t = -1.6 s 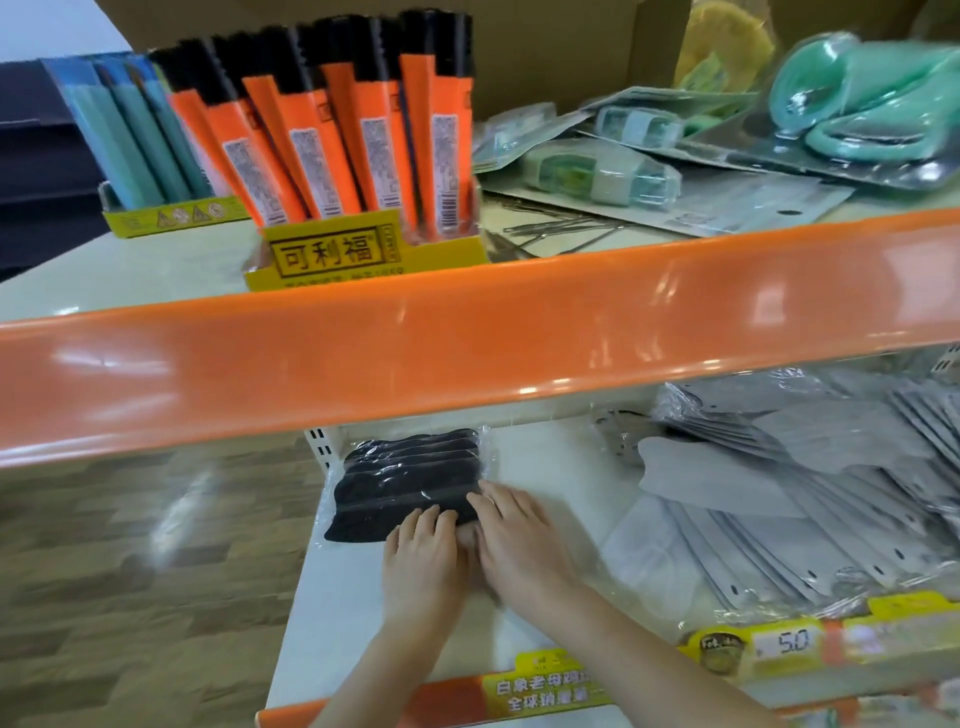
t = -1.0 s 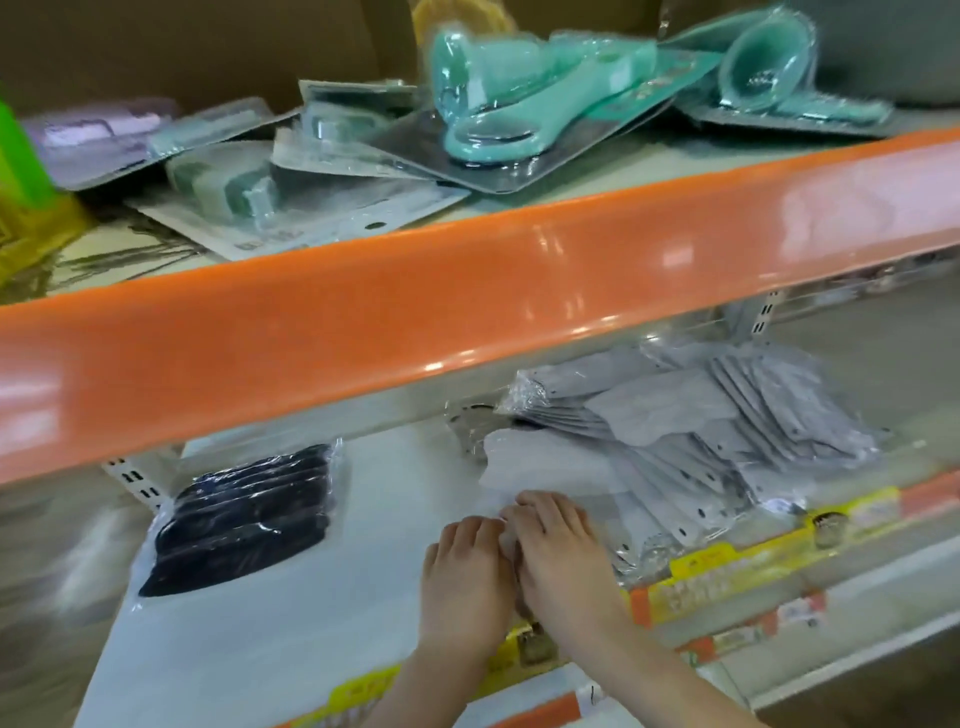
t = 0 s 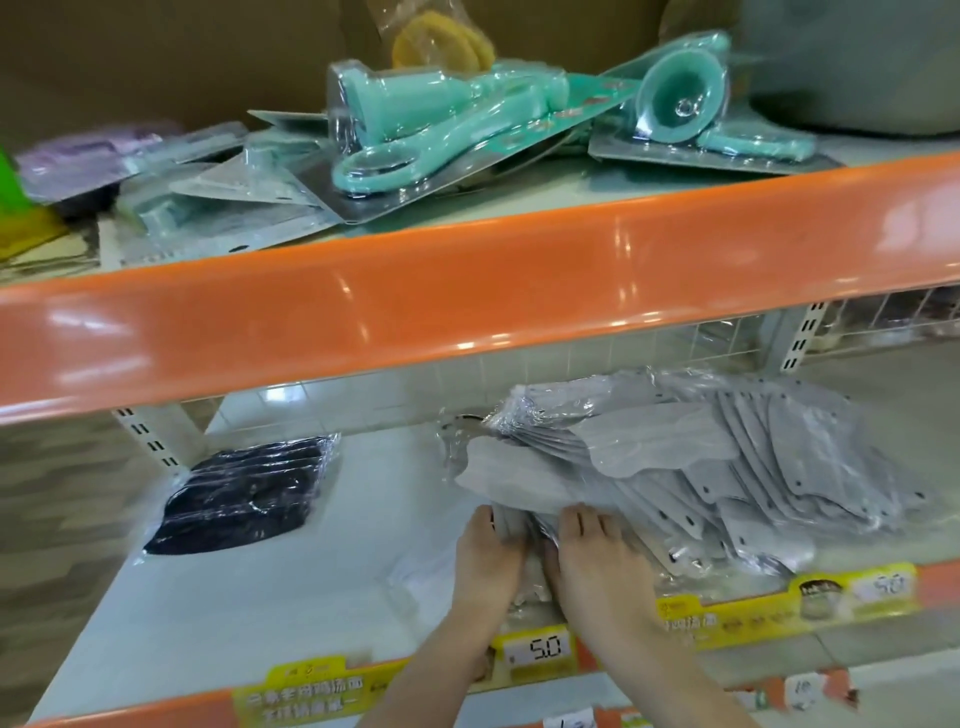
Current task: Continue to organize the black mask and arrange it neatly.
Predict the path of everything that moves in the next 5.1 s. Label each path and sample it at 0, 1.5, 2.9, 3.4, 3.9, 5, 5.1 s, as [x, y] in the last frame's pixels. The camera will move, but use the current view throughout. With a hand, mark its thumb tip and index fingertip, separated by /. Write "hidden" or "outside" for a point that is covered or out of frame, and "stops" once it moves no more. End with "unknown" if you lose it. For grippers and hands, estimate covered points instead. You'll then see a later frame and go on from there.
black mask in clear wrapper: hidden [473, 516] [271, 515] [268, 533] [246, 543] stops
left hand: [520, 529]/[522, 528] [452, 562]/[444, 562] [151, 560]/[189, 537] [204, 545]/[215, 508] [269, 577]/[298, 565] [404, 603]/[408, 569] [402, 604]/[408, 571]
right hand: [560, 565]/[579, 540] [478, 600]/[486, 557] [292, 588]/[263, 542] [247, 597]/[264, 552] [329, 558]/[327, 550] [465, 569]/[459, 565] [459, 569]/[456, 562]

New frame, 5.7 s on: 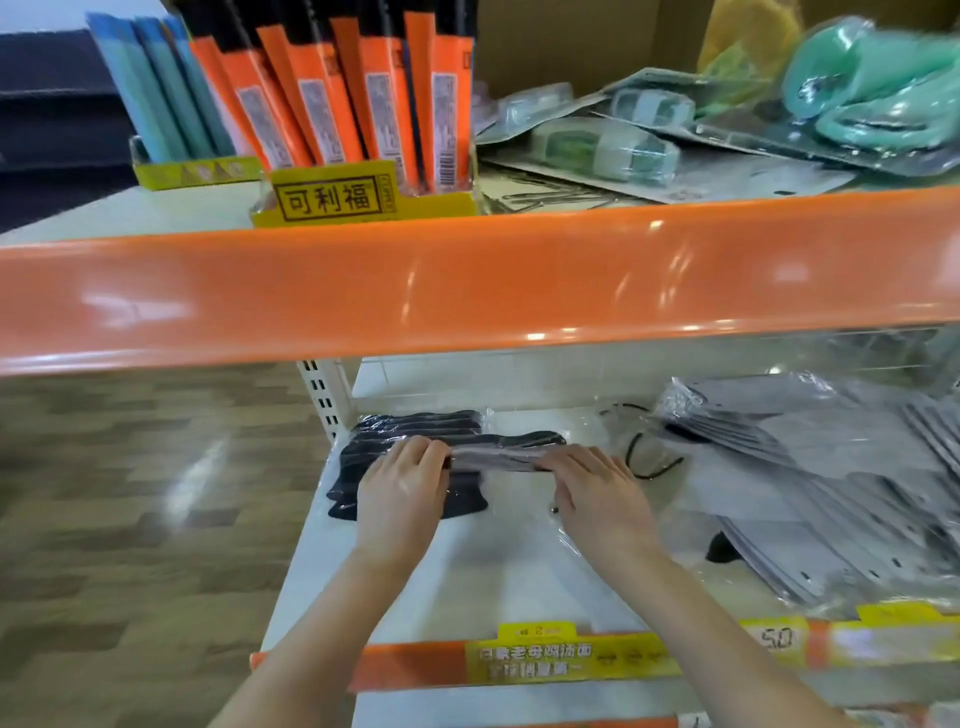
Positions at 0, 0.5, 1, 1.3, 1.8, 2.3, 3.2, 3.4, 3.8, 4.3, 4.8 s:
black mask in clear wrapper: [502, 453] [401, 486] [412, 510] [419, 508] stops
left hand: [427, 474]/[435, 466] [345, 529]/[352, 505] [410, 539]/[408, 524] [421, 529]/[408, 523] [534, 522]/[532, 527] [705, 560]/[701, 569] [758, 548]/[760, 551] [763, 525]/[760, 531] [764, 529]/[783, 528] [718, 451]/[726, 465] [682, 443]/[683, 443]
right hand: [565, 492]/[542, 467] [472, 508]/[438, 477] [443, 548]/[449, 539] [440, 536]/[447, 541] [559, 532]/[551, 516] [734, 600]/[739, 539] [808, 502]/[804, 514] [804, 539]/[814, 532] [788, 524]/[780, 518] [792, 522]/[777, 534] [831, 468]/[799, 448]

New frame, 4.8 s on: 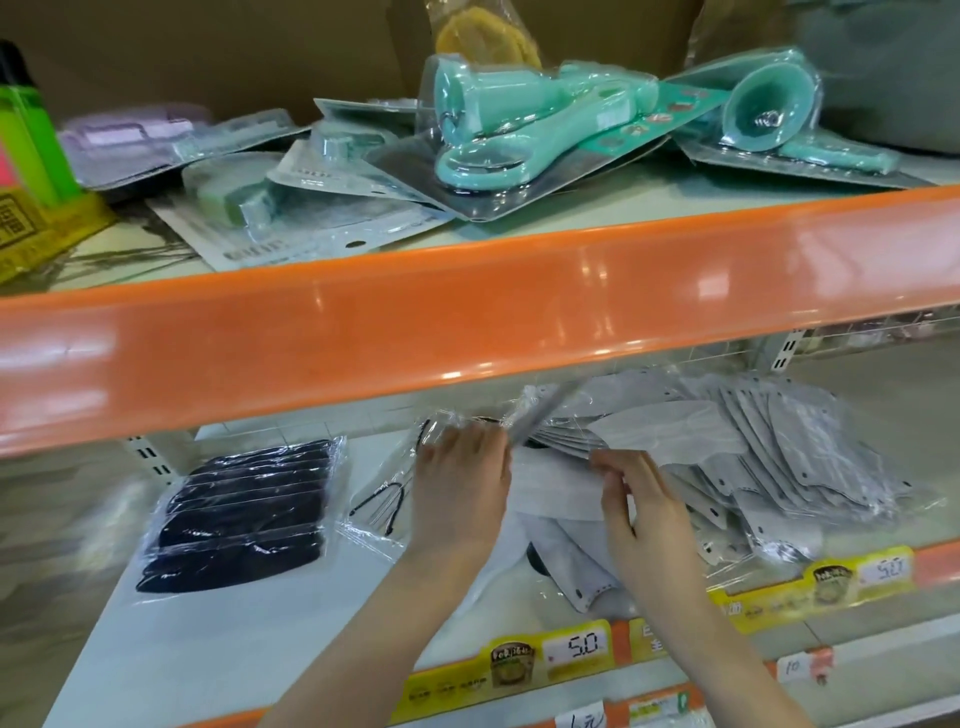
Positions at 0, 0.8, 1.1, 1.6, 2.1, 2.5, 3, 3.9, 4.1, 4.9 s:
black mask in clear wrapper: hidden [513, 524] [411, 496] [224, 514] [188, 578] [186, 579] [192, 578] [224, 572] stops
black mask in clear wrapper: hidden [560, 488] [560, 488] [560, 488] [560, 488] [560, 488] [560, 488] [533, 497] [535, 502] [525, 525]
light grey folded mask: [552, 483] [519, 457] stops
left hand: [492, 461]/[488, 463] [496, 521]/[489, 515] [396, 491]/[388, 498] [192, 519]/[207, 515] [168, 601]/[191, 583] [200, 624]/[210, 587] [234, 584]/[242, 572] [489, 550]/[486, 527] [508, 556]/[490, 535] [499, 546]/[494, 545]
right hand: [614, 474]/[590, 456] [558, 534]/[551, 533] [482, 512]/[465, 493] [336, 555]/[302, 511] [289, 593]/[262, 563] [237, 588]/[250, 582] [243, 571]/[253, 560] [516, 579]/[531, 516] [528, 579]/[551, 519] [546, 558]/[551, 544]

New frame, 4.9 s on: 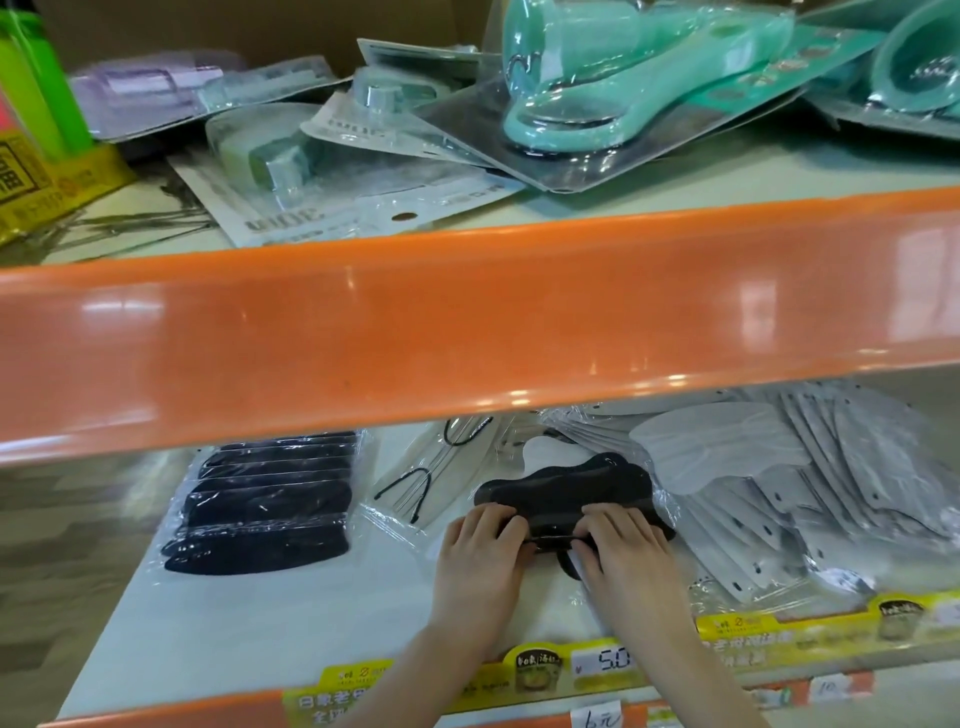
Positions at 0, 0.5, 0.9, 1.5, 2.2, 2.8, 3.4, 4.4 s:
black mask in clear wrapper: [555, 522] [555, 535] [480, 503] [295, 499] [236, 561] [245, 564] stops
black mask in clear wrapper: [585, 479] [585, 479] [585, 479] [585, 479] [585, 479] [585, 479] [585, 479] [553, 505]
left hand: [529, 545]/[522, 543] [534, 554]/[516, 540] [432, 520]/[446, 504] [227, 503]/[247, 489] [164, 593]/[211, 564] [248, 581]/[238, 577] [351, 551]/[369, 533] [542, 554]/[517, 535]
right hand: [576, 559]/[584, 547] [604, 537]/[591, 529] [526, 516]/[520, 508] [375, 514]/[353, 501] [291, 571]/[298, 571] [284, 578]/[294, 566] [397, 534]/[395, 526] [564, 565]/[574, 524]

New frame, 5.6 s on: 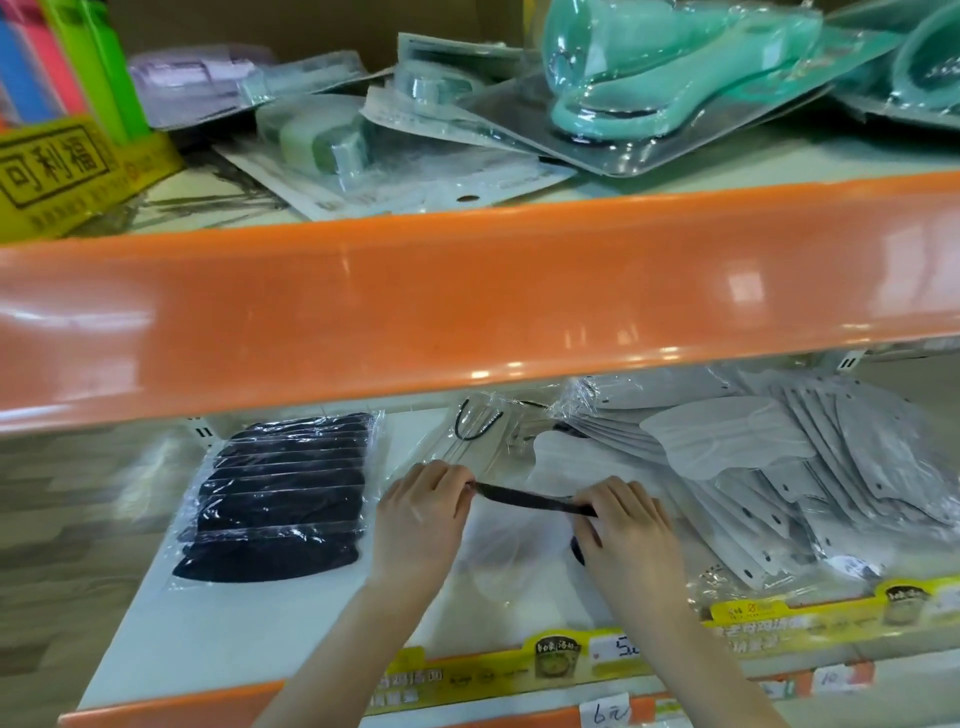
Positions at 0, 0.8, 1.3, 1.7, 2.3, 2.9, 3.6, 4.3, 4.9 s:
black mask in clear wrapper: [528, 498] [280, 515] [268, 564] [258, 570] [261, 560] stops
black mask in clear wrapper: hidden [602, 544] [602, 544] [602, 544] [602, 544] [602, 544] [602, 544] [609, 529] [525, 471]
white folded mask: [510, 543] [510, 543] [510, 543] [510, 543] [510, 543] [510, 543] [510, 543] [510, 543] [423, 499]
left hand: [467, 489]/[464, 493] [223, 533]/[241, 507] [241, 594]/[251, 555] [263, 583]/[252, 558] [274, 575]/[264, 547] [505, 562]/[517, 543] [594, 556]/[587, 532] [635, 551]/[617, 546] [530, 459]/[546, 466]
right hand: [582, 508]/[582, 512] [355, 542]/[318, 518] [330, 609]/[312, 572] [303, 584]/[311, 565] [301, 584]/[302, 566] [564, 561]/[556, 534] [647, 527]/[647, 524] [642, 564]/[647, 525] [631, 567]/[634, 543]

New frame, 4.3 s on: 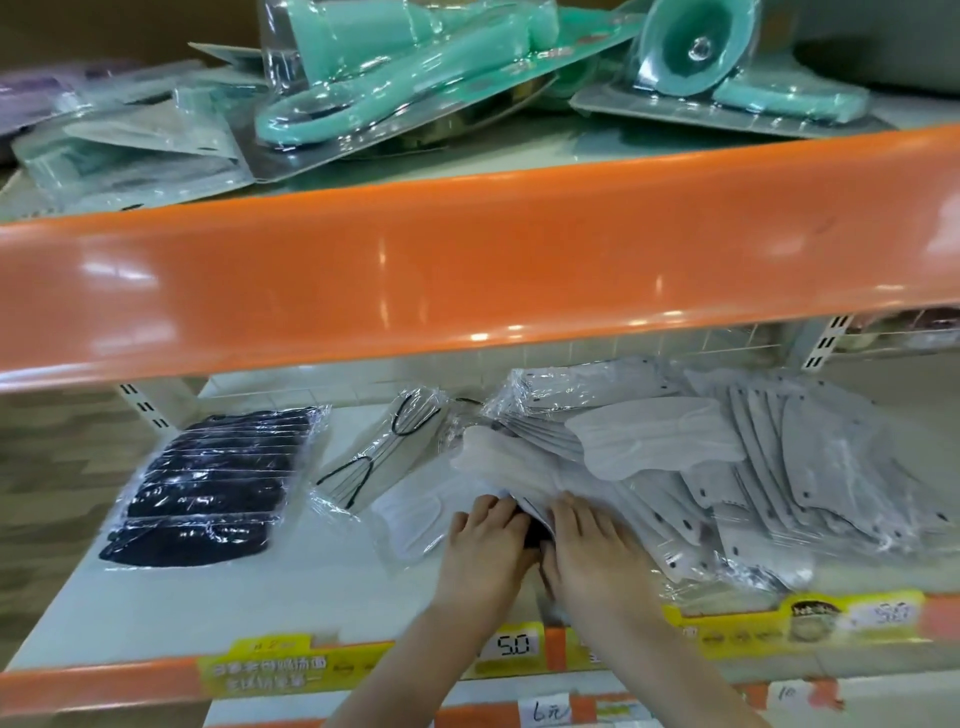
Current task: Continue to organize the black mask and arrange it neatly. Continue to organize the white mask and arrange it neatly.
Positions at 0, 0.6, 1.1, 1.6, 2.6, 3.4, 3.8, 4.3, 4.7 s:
black mask in clear wrapper: [533, 528] [430, 467] [414, 476] [382, 485] [266, 521] [256, 547] [263, 548] [200, 553] [200, 553]
white folded mask: [423, 510] [329, 492] [411, 487] [366, 473] stops
left hand: [539, 551]/[530, 546] [421, 456]/[434, 463] [303, 432]/[351, 456] [226, 454]/[283, 473] [161, 563]/[170, 546] [153, 582]/[178, 552] [174, 577]/[194, 560] [213, 582]/[257, 554] [371, 568]/[407, 552]
right hand: [556, 564]/[562, 526] [525, 567]/[543, 543] [466, 515]/[471, 447] [462, 482]/[439, 472] [263, 522]/[239, 508] [218, 560]/[216, 559] [202, 573]/[214, 567] [280, 539]/[272, 523] [451, 551]/[446, 537]

